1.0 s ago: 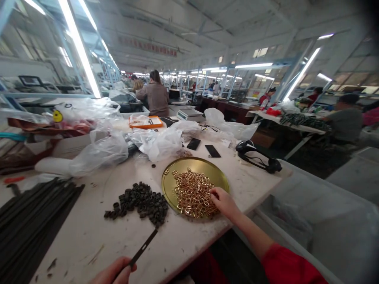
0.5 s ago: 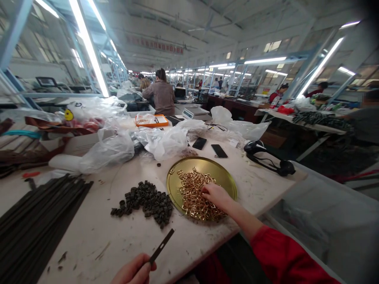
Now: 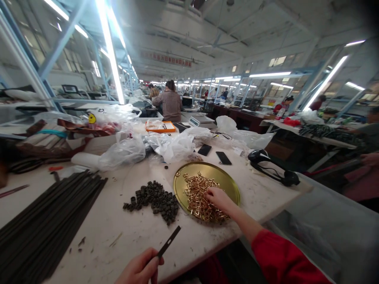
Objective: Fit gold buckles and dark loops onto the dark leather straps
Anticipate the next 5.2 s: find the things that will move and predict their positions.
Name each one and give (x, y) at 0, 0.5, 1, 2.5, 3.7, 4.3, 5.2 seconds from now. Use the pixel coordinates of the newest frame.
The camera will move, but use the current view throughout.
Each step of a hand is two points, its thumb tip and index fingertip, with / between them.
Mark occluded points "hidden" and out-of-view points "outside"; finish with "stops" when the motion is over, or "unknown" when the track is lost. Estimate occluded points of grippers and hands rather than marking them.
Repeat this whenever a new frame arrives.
dark leather strap: hidden (162, 226) (144, 270) (144, 277) (157, 234) (158, 234) hidden
gold buckle: hidden (172, 233) (169, 230) (165, 232) (164, 229) (166, 231) hidden
right hand: (204, 195)/(206, 199) (173, 232)/(171, 228) (170, 230)/(173, 231) (168, 227)/(166, 229) (163, 230)/(166, 224) (165, 234)/(166, 230) unknown

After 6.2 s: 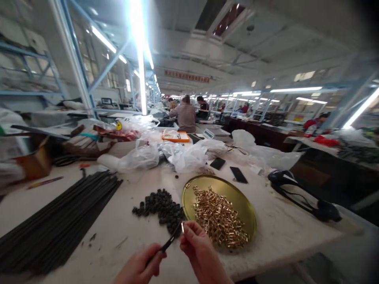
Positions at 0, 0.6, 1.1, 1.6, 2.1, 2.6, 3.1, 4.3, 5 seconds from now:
dark leather strap: (164, 248) (158, 264) (152, 260) (153, 262) (152, 270) (151, 268) (151, 271) (147, 280) (157, 268)
gold buckle: (182, 228) (178, 237) (165, 250) (162, 259) (165, 263) (162, 265) (160, 270) (160, 275) (161, 264)
left hand: (163, 255)/(166, 267) (153, 271)/outside (158, 261)/(161, 272) (163, 257)/(159, 267) (163, 267)/(161, 271) (162, 265)/(160, 276) (162, 266)/(161, 278) (157, 276)/outside (159, 266)/(160, 279)
right hand: (186, 227)/(186, 228) (178, 236)/(181, 232) (165, 247)/(167, 252) (164, 253)/(165, 262) (168, 251)/(169, 258) (165, 258)/(163, 261) (164, 261)/(164, 266) (162, 276)/(163, 280) (167, 269)/(163, 270)

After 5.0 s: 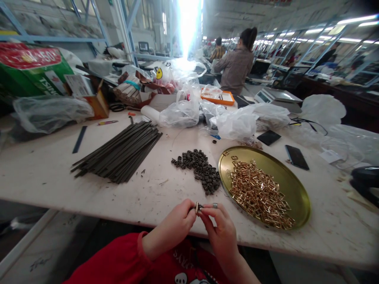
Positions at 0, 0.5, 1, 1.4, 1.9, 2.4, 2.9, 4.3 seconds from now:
dark leather strap: (194, 210) (194, 210) (194, 211) (192, 213) (189, 204) (185, 194) (190, 187) hidden
gold buckle: (197, 208) (197, 209) (196, 209) (201, 213) (196, 203) (191, 192) (195, 185) hidden
small dark loop: hidden hidden hidden hidden hidden (204, 171) (196, 182) hidden
left hand: (196, 210)/(196, 218) (193, 209)/(193, 221) (192, 212)/(192, 223) (196, 215)/(199, 195) (197, 202)/(196, 208) (192, 190)/(191, 197) (195, 187)/(191, 195) (186, 200)/(192, 199)
right hand: (203, 214)/(199, 214) (201, 221)/(196, 208) (205, 217)/(198, 208) (204, 211)/(203, 200) (211, 188)/(209, 185) (206, 174)/(204, 173) (199, 187)/(197, 183) (191, 202)/(185, 194)

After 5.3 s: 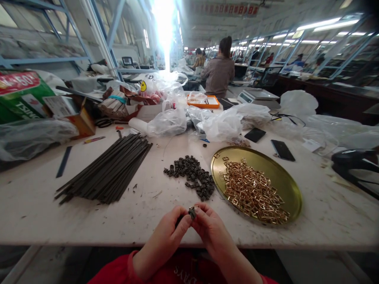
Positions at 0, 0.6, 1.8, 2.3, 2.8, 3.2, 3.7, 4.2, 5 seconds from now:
dark leather strap: (181, 219) (188, 226) (181, 228) (185, 227) (189, 236) (186, 235) (191, 236) (184, 231) (181, 228)
gold buckle: (194, 213) hidden (197, 222) (202, 221) hidden hidden hidden (199, 232) (197, 224)
small dark loop: (191, 211) (194, 224) (193, 222) (194, 223) (194, 235) (191, 235) (193, 235) (191, 232) (190, 226)
left hand: (191, 217)/(190, 222) (189, 230)/(190, 233) (188, 229)/(190, 234) (190, 230)/(189, 231) (191, 239)/(194, 238) (191, 239)/(197, 231) (191, 237)/(189, 253) (187, 234)/(182, 251) (185, 230)/(179, 243)
right hand: (196, 209)/(197, 207) (191, 231)/(189, 224) (194, 227)/(188, 223) (198, 221)/(198, 220) (198, 236)/(194, 235) (198, 235)/(194, 236) (196, 239)/(189, 233) (198, 241)/(197, 231) (203, 217)/(203, 218)

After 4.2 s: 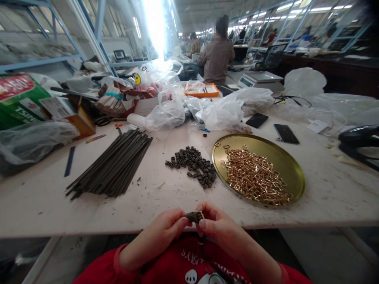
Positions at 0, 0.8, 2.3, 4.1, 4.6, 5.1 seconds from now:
dark leather strap: (187, 216) (185, 214) (181, 222) hidden (163, 193) (163, 193)
gold buckle: (201, 216) (200, 208) (194, 220) hidden (195, 192) (195, 192)
small dark loop: (194, 216) (194, 210) (185, 221) hidden (190, 192) (190, 192)
left hand: (190, 219)/(186, 233) (187, 215)/(183, 227) (185, 222)/(183, 235) (135, 151)/(134, 151) (138, 152)/(137, 151) (136, 160)/(139, 157)
right hand: (200, 223)/(199, 215) (204, 203)/(205, 203) (197, 216)/(194, 218) unknown

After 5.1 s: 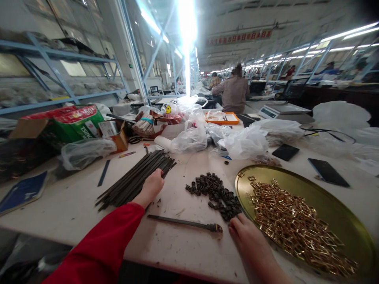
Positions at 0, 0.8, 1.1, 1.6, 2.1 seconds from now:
dark leather strap: hidden (195, 273) (198, 282) outside (200, 280)
left hand: (161, 179)/(164, 176) (213, 255)/(213, 258) (216, 258)/(220, 270) (215, 263)/(219, 275) (211, 268)/(215, 270)
right hand: (233, 226)/(233, 233) (232, 227)/(228, 228) (234, 233)/(230, 234) stops

